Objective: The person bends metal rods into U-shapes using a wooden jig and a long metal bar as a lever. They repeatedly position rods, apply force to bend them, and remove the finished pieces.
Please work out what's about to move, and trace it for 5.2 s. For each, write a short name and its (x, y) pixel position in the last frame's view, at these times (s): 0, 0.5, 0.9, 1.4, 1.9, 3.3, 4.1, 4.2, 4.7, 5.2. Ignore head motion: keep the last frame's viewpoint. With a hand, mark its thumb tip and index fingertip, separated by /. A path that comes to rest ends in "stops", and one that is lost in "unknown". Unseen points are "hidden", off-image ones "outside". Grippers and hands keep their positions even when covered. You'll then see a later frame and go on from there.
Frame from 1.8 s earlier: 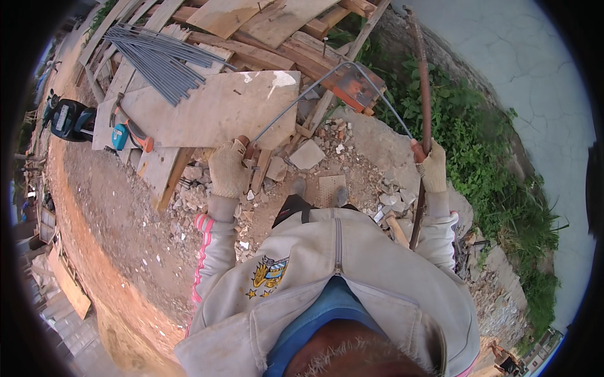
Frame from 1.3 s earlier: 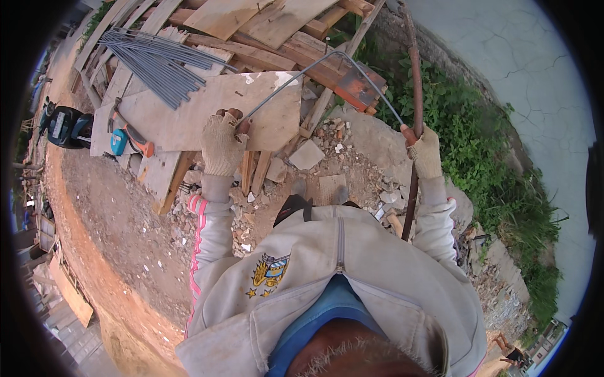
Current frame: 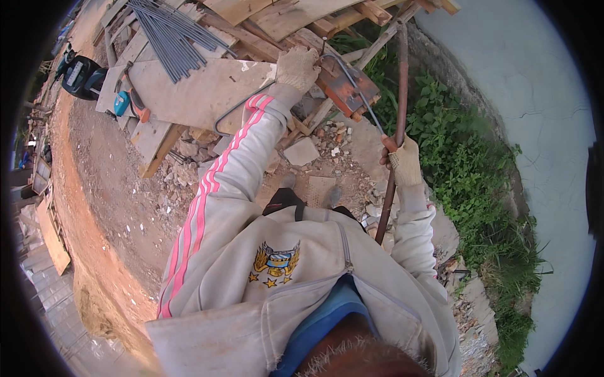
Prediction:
bent steel rebar rod: (349, 77) (353, 78) (353, 84) (350, 82) (348, 83) (362, 81) (329, 115) (337, 109) (342, 114) (318, 117)
long rusty bending bar: (401, 123) (461, 115) (420, 135) (425, 119) (421, 121) (440, 156) (424, 192) (424, 186) (402, 197) (375, 219)
left hand: (315, 68)/(310, 60) (321, 67)/(316, 60) (315, 66)/(310, 59) (313, 67)/(306, 61) (310, 66)/(304, 60) (326, 54)/(326, 52) (257, 107)/(253, 79) (247, 133)/(242, 102) (251, 156)/(244, 111) (244, 169)/(247, 117)
right hand: (384, 137)/(388, 144) (446, 175)/(450, 181) (454, 173)/(464, 175) (465, 137)/(468, 135) (461, 140)/(465, 137) (473, 232)/(477, 224) (424, 265)/(433, 260) (424, 264)/(432, 259) (390, 271)/(397, 270) (352, 274)/(361, 275)

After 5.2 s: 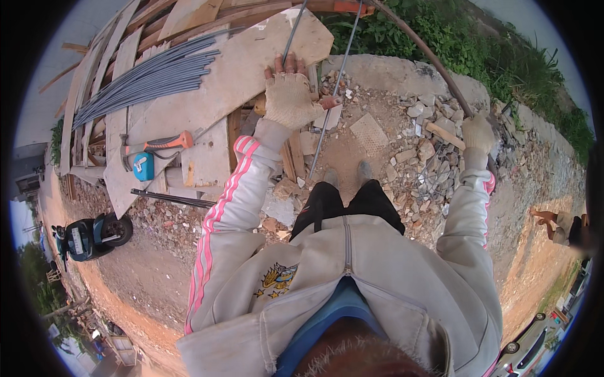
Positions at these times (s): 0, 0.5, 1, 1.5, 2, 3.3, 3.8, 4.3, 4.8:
bent steel rebar rod: (360, 8) outside outside outside outside outside outside outside outside
long rusty bending bar: (442, 70) (428, 55) (431, 49) (430, 55) (431, 53) (449, 16) outside (492, 27) outside
left hand: (331, 102)/(297, 59) (323, 106)/(300, 64) (323, 104)/(301, 65) (314, 98)/(312, 68) (317, 98)/(313, 74) outside outside (363, 32)/(368, 23) (365, 34)/(368, 23)
right hand: (470, 120)/(473, 119) (467, 115)/(472, 117) (472, 105)/(478, 115) (465, 109)/(470, 121) (472, 112)/(477, 118) (428, 5)/(415, 20) outside (452, 47)/(449, 39) (427, 26)/(425, 24)

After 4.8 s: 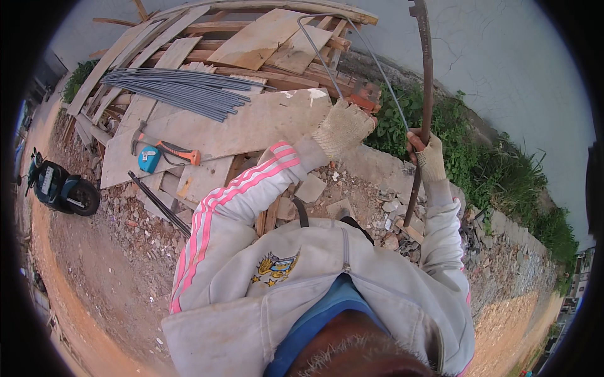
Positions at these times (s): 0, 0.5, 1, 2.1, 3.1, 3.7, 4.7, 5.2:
bent steel rebar rod: (338, 16) (319, 44) (313, 51) (319, 69) (330, 75) (321, 70) (311, 69) (323, 66)
long rusty bending bar: (428, 104) (393, 78) (378, 85) (408, 90) (408, 103) (409, 113) (412, 137) (426, 119)
left hand: (360, 131)/(365, 123) (371, 124)/(367, 117) (310, 90)/(296, 80) (319, 70)/(295, 55) (321, 71)/(295, 55) (322, 70)/(299, 54) (312, 74)/(290, 57) (327, 68)/(299, 55)
right hand: (410, 133)/(410, 131) (397, 105)/(400, 107) (383, 106)/(387, 109) (416, 113)/(420, 117) (433, 97)/(433, 96) (451, 103)/(452, 101) (466, 158)/(466, 156) (477, 133)/(487, 135)

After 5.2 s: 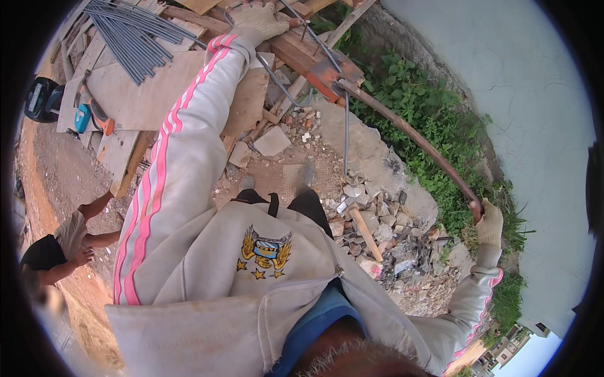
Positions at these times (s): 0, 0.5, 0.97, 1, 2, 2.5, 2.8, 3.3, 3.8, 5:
long rusty bending bar: (420, 139) (419, 143) (412, 138) (412, 139) (378, 183) (386, 190) (388, 185) (376, 187) (364, 188) (349, 193)
left hand: (302, 22)/outside (299, 22)/(270, 1) (297, 24)/outside (298, 23)/outside (300, 23)/outside (306, 78)/(287, 57) (321, 131)/(302, 100) (314, 120)/(302, 104) (313, 118)/(303, 106) (311, 113)/(309, 102)
right hand: (471, 201)/(482, 208) (470, 201)/(477, 209) (464, 194)/(474, 203) (464, 195)/(474, 203) (386, 252)/(391, 267) (393, 254)/(399, 264) (398, 255)/(403, 265) (382, 262)/(385, 270) (358, 267)/(363, 276) (331, 264)/(334, 275)

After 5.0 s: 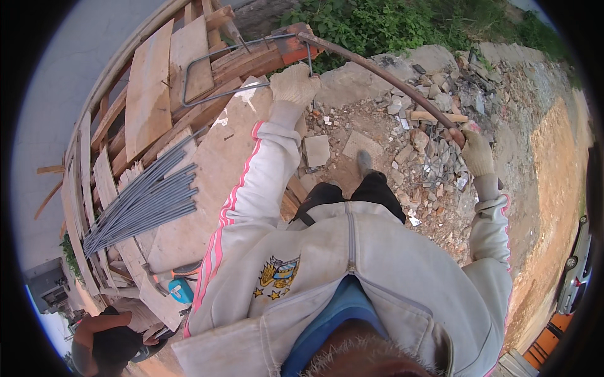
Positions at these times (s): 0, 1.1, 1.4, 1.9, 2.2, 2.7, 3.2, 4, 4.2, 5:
bent steel rebar rod: (222, 51) (216, 52) (215, 52) (244, 46) (244, 43) (232, 22) (239, 75) (248, 89) (250, 126) (250, 131)
long rusty bending bar: (398, 84) (397, 80) (391, 77) (374, 52) (320, 55) (346, 37) (332, 17) (300, 25) (301, 28) (356, 16)
left hand: (316, 76)/(305, 76) (319, 68)/(309, 72) (320, 68)/(309, 73) (240, 41)/(233, 43) (228, 52)/(221, 52) (208, 44)/(203, 42) (236, 109)/(230, 113) (253, 108)/(239, 106) (255, 73)/(243, 76) (257, 72)/(247, 73)
right hand: (453, 130)/(463, 138) (452, 134)/(463, 139) (431, 120)/(441, 124) (371, 92)/(380, 102) (311, 78)/(313, 92) (324, 50)/(325, 61) (316, 24)/(327, 29) (302, 36)/(309, 41) (302, 39)/(307, 43) (386, 15)/(389, 13)

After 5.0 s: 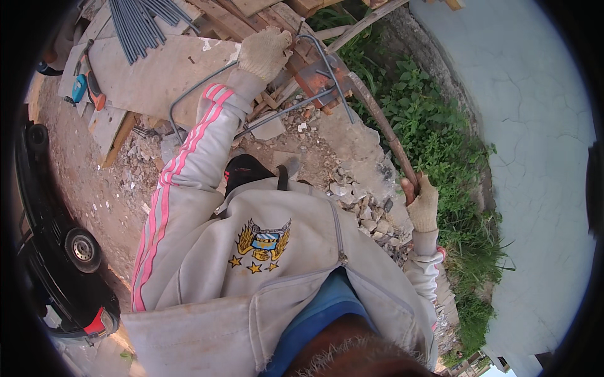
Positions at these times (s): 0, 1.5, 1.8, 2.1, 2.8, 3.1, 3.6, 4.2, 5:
bent steel rebar rod: (215, 74) (210, 76) (208, 74) (209, 74) (204, 74) (203, 78) (235, 60) (241, 56) (244, 58)
long rusty bending bar: (394, 143) (407, 121) (405, 124) (403, 128) (377, 168) (363, 175) (333, 184) (330, 198) (343, 202)
left hand: (287, 53)/(283, 43) (290, 46)/(283, 42) (287, 47)/(282, 42) (290, 48)/(283, 39) (297, 40)/(290, 30) (299, 43)/(293, 27) (319, 121)/(310, 102) (319, 106)/(311, 95) (322, 108)/(316, 98)
right hand: (402, 178)/(410, 181) (422, 138)/(439, 138) (419, 141)/(435, 141) (418, 143)/(434, 144) (376, 187)/(388, 201) (355, 192)/(366, 207) (320, 191)/(331, 207) (318, 246)/(315, 252) (325, 274)/(324, 282)

